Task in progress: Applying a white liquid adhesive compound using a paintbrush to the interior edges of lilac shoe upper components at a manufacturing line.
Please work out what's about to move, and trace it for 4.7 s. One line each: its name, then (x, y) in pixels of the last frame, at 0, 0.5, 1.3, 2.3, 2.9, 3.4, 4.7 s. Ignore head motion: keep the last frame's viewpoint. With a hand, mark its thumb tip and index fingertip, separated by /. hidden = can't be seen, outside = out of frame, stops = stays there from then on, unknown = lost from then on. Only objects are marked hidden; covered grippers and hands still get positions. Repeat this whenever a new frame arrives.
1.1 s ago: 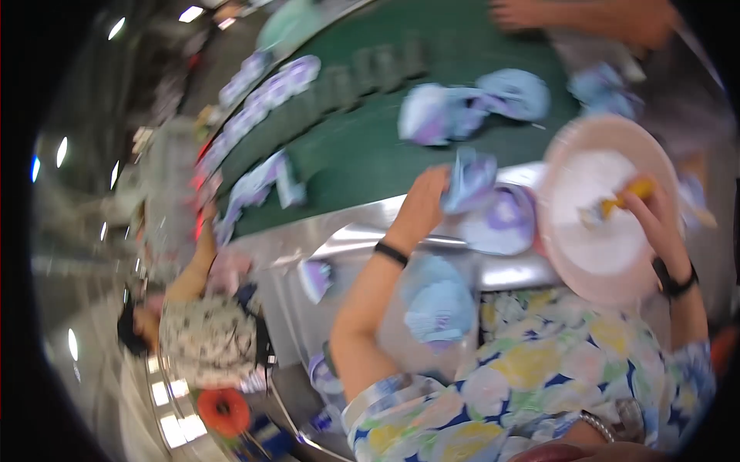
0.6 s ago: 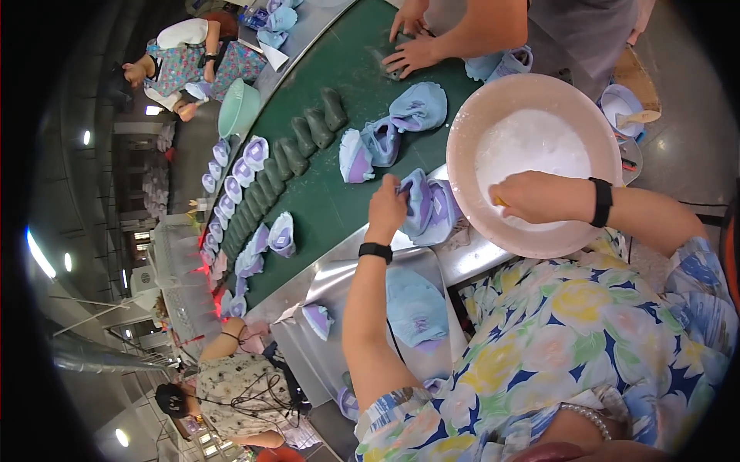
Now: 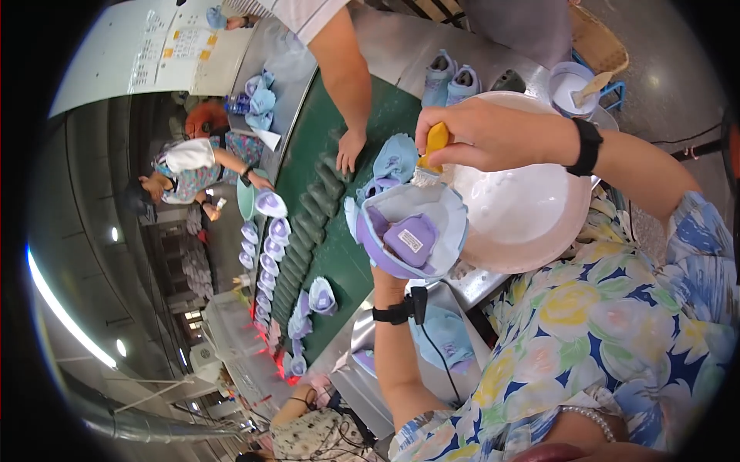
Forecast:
yellow-handled paintbrush: (432, 152) (459, 166) (426, 200) (425, 178) (480, 177) (495, 159) (445, 126)
lilac and blue shoe upper: (410, 231) (399, 218) (442, 246) (430, 232) (318, 266) (316, 277) (316, 277)
lilac and blue shoe upper: (351, 216) (351, 216) (351, 216) (351, 216) (351, 216) (366, 218) (424, 217)
left hand: (391, 230)/(387, 217) (387, 232)/(374, 222) (404, 227)/(422, 207) (395, 223)/(402, 203) (323, 277)/(316, 274) (372, 214)/(367, 208) (392, 223)/(391, 207)
right hand: (438, 163)/(437, 145) (449, 156)/(462, 152) (437, 217)/(431, 199) (434, 188)/(432, 173) (474, 156)/(474, 149) (491, 145)/(495, 139) (455, 131)/(453, 119)

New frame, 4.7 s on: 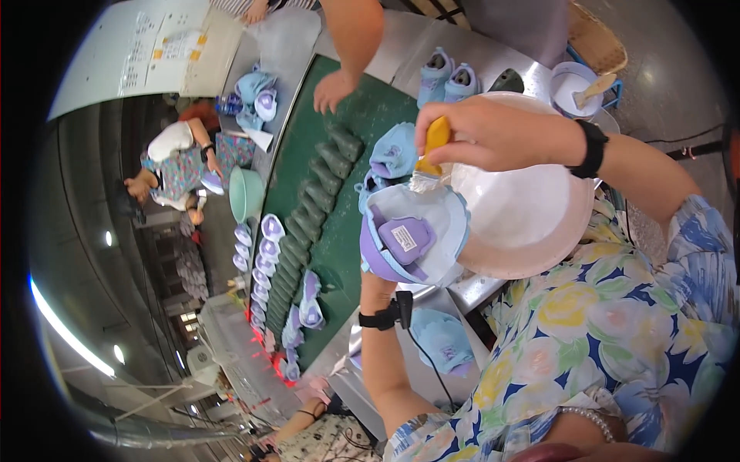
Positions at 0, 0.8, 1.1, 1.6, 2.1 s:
yellow-handled paintbrush: (431, 152) (457, 170) (460, 241) (428, 211) (452, 149)
lilac and blue shoe upper: (413, 234) (388, 213) (454, 247) (447, 240) (433, 236)
left hand: (382, 239)/(381, 221) (375, 229)/(356, 214) (430, 214)/(442, 204) (415, 216)/(431, 198) (402, 222)/(410, 204)
right hand: (441, 158)/(440, 144) (453, 165)/(460, 157) (476, 222)/(460, 222) (438, 229)/(429, 212) (452, 168)/(449, 155)

